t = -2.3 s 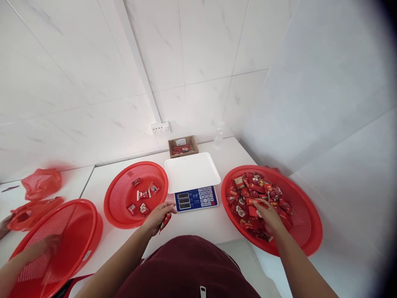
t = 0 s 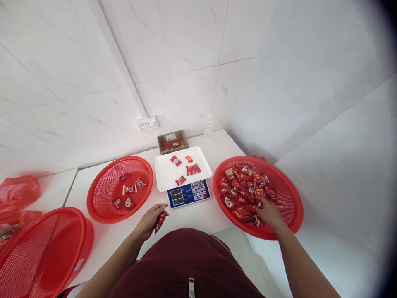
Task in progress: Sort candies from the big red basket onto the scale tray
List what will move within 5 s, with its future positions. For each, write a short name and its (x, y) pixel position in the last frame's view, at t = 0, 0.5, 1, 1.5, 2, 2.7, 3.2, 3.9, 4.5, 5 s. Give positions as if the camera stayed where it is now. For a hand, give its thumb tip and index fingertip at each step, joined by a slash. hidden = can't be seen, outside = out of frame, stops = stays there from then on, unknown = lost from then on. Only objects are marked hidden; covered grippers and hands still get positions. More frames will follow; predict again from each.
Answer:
right hand: (254, 206)/(254, 197) (245, 202)/(247, 192) (247, 206)/(246, 203) (249, 207)/(249, 198) (223, 189)/(222, 181) (242, 192)/(237, 189) (246, 189)/(246, 188) (234, 192)/(230, 188) (247, 191)/(247, 186) (245, 187)/(245, 188)

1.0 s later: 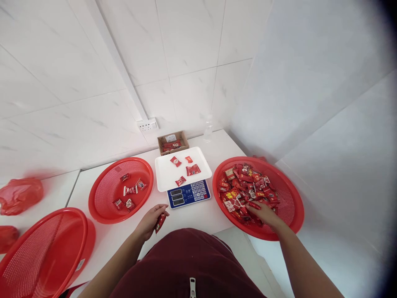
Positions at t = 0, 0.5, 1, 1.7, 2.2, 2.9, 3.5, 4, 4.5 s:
dark red candy packet: (160, 222) (160, 223) (160, 224) (161, 221) (161, 220) (162, 220) (159, 221) (154, 223) (145, 231)
small red candy: hidden hidden hidden hidden hidden hidden hidden (249, 188) (188, 167)
left hand: (167, 207)/(168, 206) (167, 207)/(169, 207) (167, 209)/(168, 208) (169, 205)/(170, 205) (168, 205)/(169, 205) (169, 205)/(170, 206) (168, 206)/(168, 206) (159, 207)/(161, 207) (149, 213)/(151, 213)
right hand: (247, 205)/(246, 203) (249, 207)/(249, 198) (223, 189)/(221, 181) (242, 192)/(237, 189) (246, 189)/(246, 188) (234, 192)/(230, 188) (247, 191)/(246, 186) (244, 187)/(245, 187) (186, 170)/(186, 168)

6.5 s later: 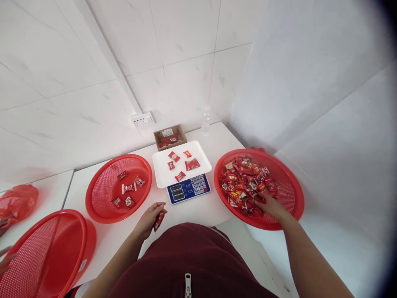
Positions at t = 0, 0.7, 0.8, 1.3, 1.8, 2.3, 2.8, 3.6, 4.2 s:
dark red candy packet: (159, 220) (157, 223) (158, 224) (155, 222) (158, 220) (155, 223) (158, 224) (161, 221) (152, 229)
red and white candy packet: hidden hidden hidden hidden hidden hidden hidden (233, 183) (180, 169)
left hand: (165, 206)/(165, 204) (163, 208)/(164, 207) (163, 208)/(164, 207) (162, 206)/(163, 207) (163, 204)/(165, 205) (161, 207)/(162, 207) (164, 208)/(164, 207) (167, 206)/(167, 206) (155, 211)/(157, 213)
right hand: (253, 201)/(255, 192) (260, 196)/(254, 190) (260, 194)/(254, 190) (266, 184)/(269, 175) (234, 205)/(229, 194) (241, 186)/(243, 183) (259, 184)/(261, 177) (228, 187)/(229, 186) (180, 169)/(184, 157)

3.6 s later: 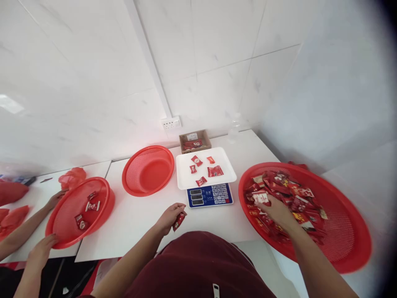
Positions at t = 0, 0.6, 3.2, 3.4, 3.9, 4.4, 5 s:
red plastic basket: (148, 171) (148, 171) (152, 185) (147, 183) stops
dark red candy packet: (179, 220) (169, 225) hidden hidden hidden hidden hidden
red and white candy packet: (261, 198) (202, 173) (199, 169) stops
left hand: (186, 207)/(185, 207) (174, 209)/(175, 211) (139, 199)/(136, 196) (165, 189)/(165, 184) (221, 204)/(224, 198) (200, 208)/(203, 204) (195, 212)/(198, 207)
right hand: (255, 201)/(255, 200) (201, 172)/(207, 161) unknown

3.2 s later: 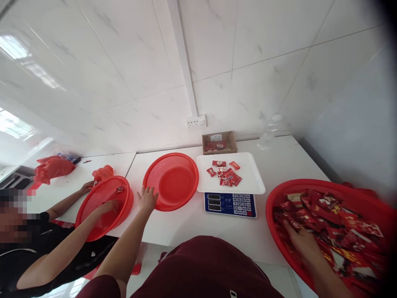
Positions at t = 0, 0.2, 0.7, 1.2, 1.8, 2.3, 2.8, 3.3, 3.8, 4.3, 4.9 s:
red candy with gold lettering: hidden hidden hidden hidden (303, 205) (210, 177) (210, 177) (210, 177) hidden hidden hidden
red patterned candy packets: hidden hidden hidden hidden (314, 209) (269, 197) (266, 225) stops
left hand: (157, 192)/(155, 188) (183, 187)/(183, 182) (242, 215)/(246, 209) (217, 213)/(221, 210) (212, 216)/(215, 212) (204, 217)/(207, 212) (199, 197)/(200, 187) (198, 188)/(197, 177) (235, 181)/(224, 163) (237, 185)/(230, 173) (215, 159)/(215, 160)

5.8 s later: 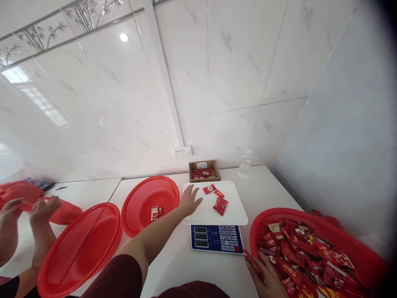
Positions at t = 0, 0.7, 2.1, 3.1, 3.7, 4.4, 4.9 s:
red candy with white circle: (210, 189) (214, 198) hidden hidden hidden hidden hidden
red patterned candy packets: (252, 262) (252, 263) (255, 264) (194, 253) (195, 254) (191, 257) (187, 258)
left hand: (201, 198)/(198, 189) (223, 207)/(221, 203) (149, 210)/(148, 209) (199, 241)/(200, 241) (201, 243)/(200, 244) (198, 245)/(198, 246) (193, 246)/(194, 247)
right hand: (247, 264)/(244, 254) (248, 264)/(246, 254) (250, 267)/(249, 256) (268, 262)/(264, 248) unknown

